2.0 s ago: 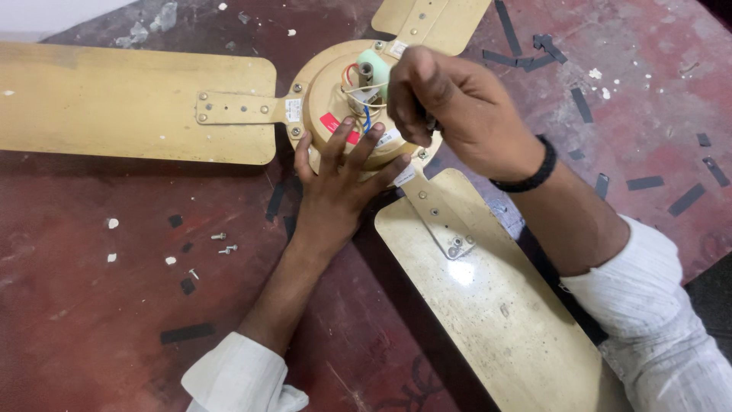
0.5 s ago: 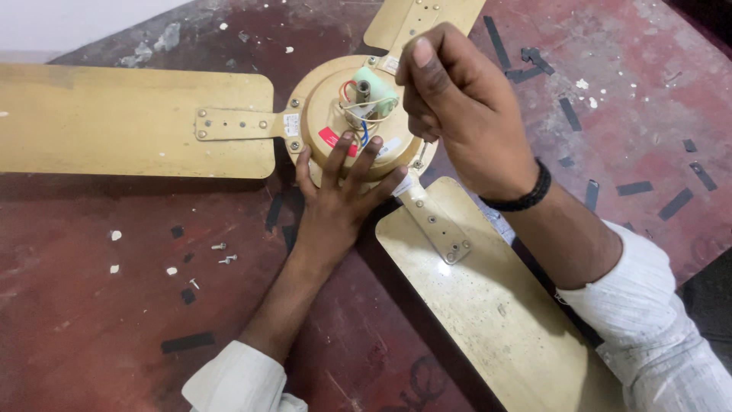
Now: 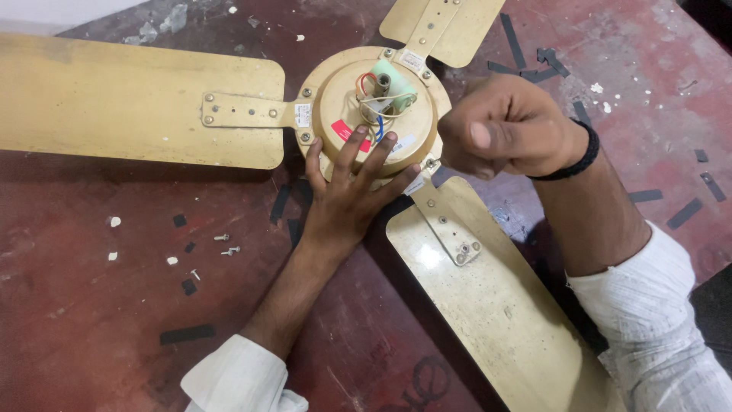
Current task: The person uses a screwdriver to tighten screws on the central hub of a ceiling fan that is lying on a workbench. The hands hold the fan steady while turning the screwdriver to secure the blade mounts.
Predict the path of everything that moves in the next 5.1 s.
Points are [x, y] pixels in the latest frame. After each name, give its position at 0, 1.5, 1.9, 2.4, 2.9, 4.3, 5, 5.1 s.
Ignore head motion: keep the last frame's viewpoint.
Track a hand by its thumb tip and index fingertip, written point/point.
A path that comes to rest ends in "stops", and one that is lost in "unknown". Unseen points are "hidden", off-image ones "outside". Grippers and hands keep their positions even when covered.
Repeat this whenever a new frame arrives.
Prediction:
black-handled screwdriver: hidden [432, 144] [460, 105] [451, 132] [465, 119] [456, 125] [475, 130] [478, 127]
right hand: [474, 131]/[498, 167] [460, 65]/[464, 105] [426, 95]/[478, 93] [432, 141]/[456, 106] [457, 122]/[482, 73] [472, 112]/[464, 90] [472, 104]/[530, 112] [490, 102]/[554, 112]

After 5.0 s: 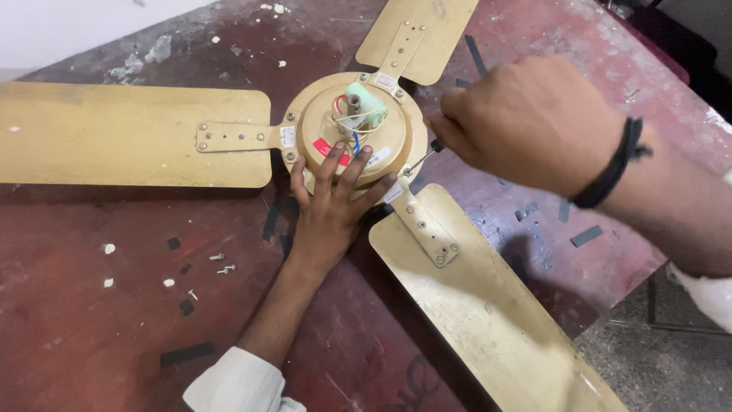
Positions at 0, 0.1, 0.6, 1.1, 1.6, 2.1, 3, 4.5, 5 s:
black-handled screwdriver: [438, 144] [442, 141] [414, 153] [415, 152] [416, 151] [411, 155] [403, 163] [405, 152] [414, 146]
right hand: [433, 122]/[485, 127] [450, 119]/[506, 126] [418, 150]/[431, 124] [401, 186]/[383, 187] [423, 131]/[430, 122] [428, 170]/[408, 158] [424, 118]/[448, 159] [403, 82]/[419, 128] [407, 73]/[436, 112]

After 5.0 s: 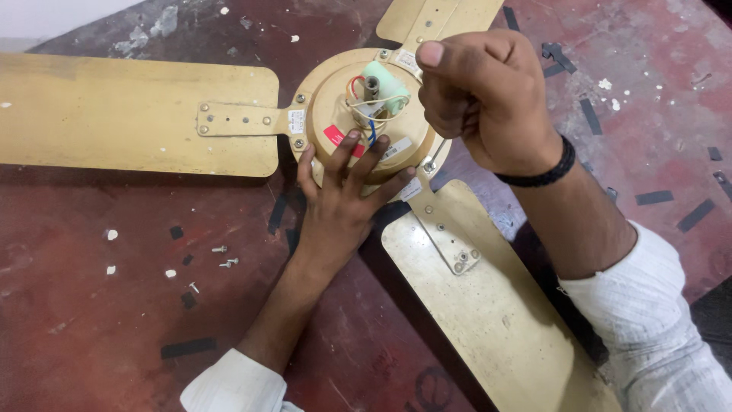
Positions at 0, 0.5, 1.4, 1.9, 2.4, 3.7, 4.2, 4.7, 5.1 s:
black-handled screwdriver: [441, 142] [443, 147] [446, 141] [465, 135] [445, 161] [473, 129] [441, 115] [434, 112] [447, 136]
right hand: [439, 53]/[471, 101] [438, 51]/[463, 117] [450, 66]/[436, 128] [443, 91]/[495, 99] [444, 149]/[476, 128] [443, 139]/[480, 102] [413, 129]/[434, 82] [418, 100]/[442, 64] [453, 138]/[456, 104]

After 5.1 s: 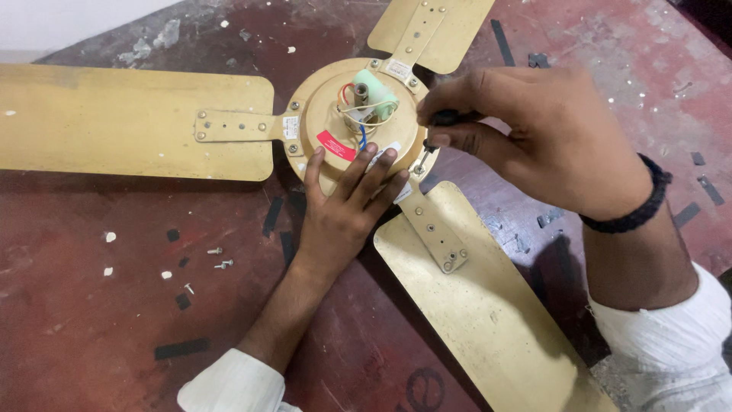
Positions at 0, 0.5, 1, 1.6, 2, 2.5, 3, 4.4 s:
black-handled screwdriver: [433, 137] [429, 128] [440, 136] [442, 133] [451, 131] [430, 124] [434, 138] [432, 130]
left hand: [385, 197]/[405, 171] [400, 206]/[404, 172] [395, 195]/[399, 173] [390, 195]/[411, 169] [392, 194]/[410, 165] [390, 199]/[400, 173] [403, 203]/[403, 175] [405, 207]/[402, 176]
right hand: [439, 139]/[440, 107] [406, 135]/[436, 90] [426, 131]/[451, 93] [440, 125]/[451, 85] [455, 115]/[472, 79] [415, 133]/[426, 86] [437, 132]/[434, 103] [417, 129]/[423, 93]

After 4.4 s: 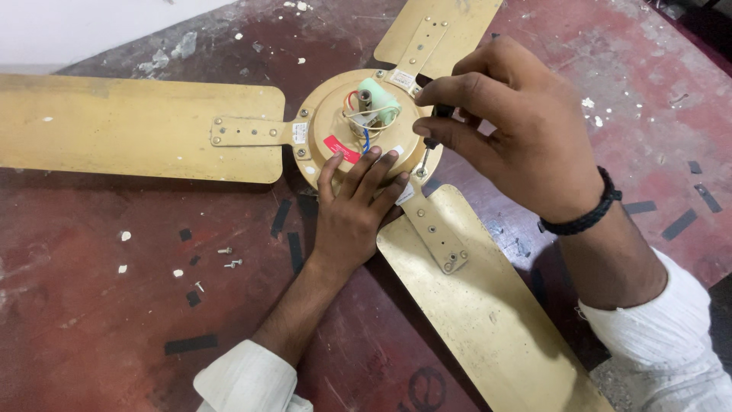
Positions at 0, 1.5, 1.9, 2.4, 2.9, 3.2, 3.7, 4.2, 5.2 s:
black-handled screwdriver: [435, 132] [434, 130] [429, 134] [435, 131] [435, 134] [435, 129] [441, 126] [452, 136] [436, 130]
right hand: [421, 130]/[426, 97] [430, 150]/[439, 109] [435, 129]/[436, 100] [429, 123]/[455, 80] [434, 125]/[452, 95] [437, 111]/[455, 87] [439, 133]/[451, 96] [471, 130]/[455, 91] [435, 131]/[433, 93]

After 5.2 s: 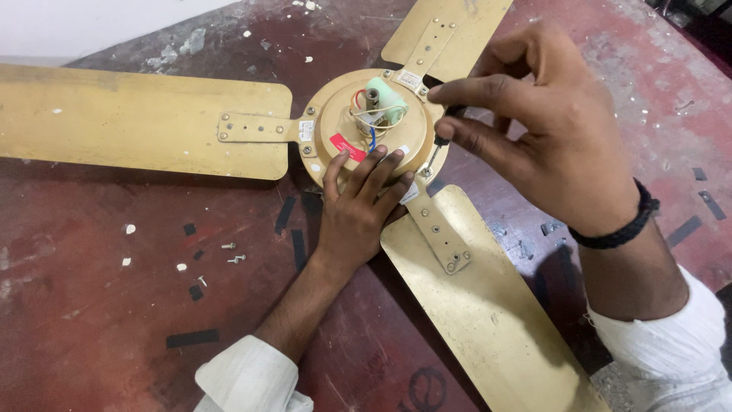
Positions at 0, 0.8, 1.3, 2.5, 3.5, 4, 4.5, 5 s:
right hand: [444, 131]/[443, 92] [436, 136]/[456, 103] [433, 131]/[454, 94] [465, 106]/[458, 86] [440, 122]/[451, 86] [476, 117]/[467, 81] [442, 120]/[454, 94] [445, 111]/[471, 85]

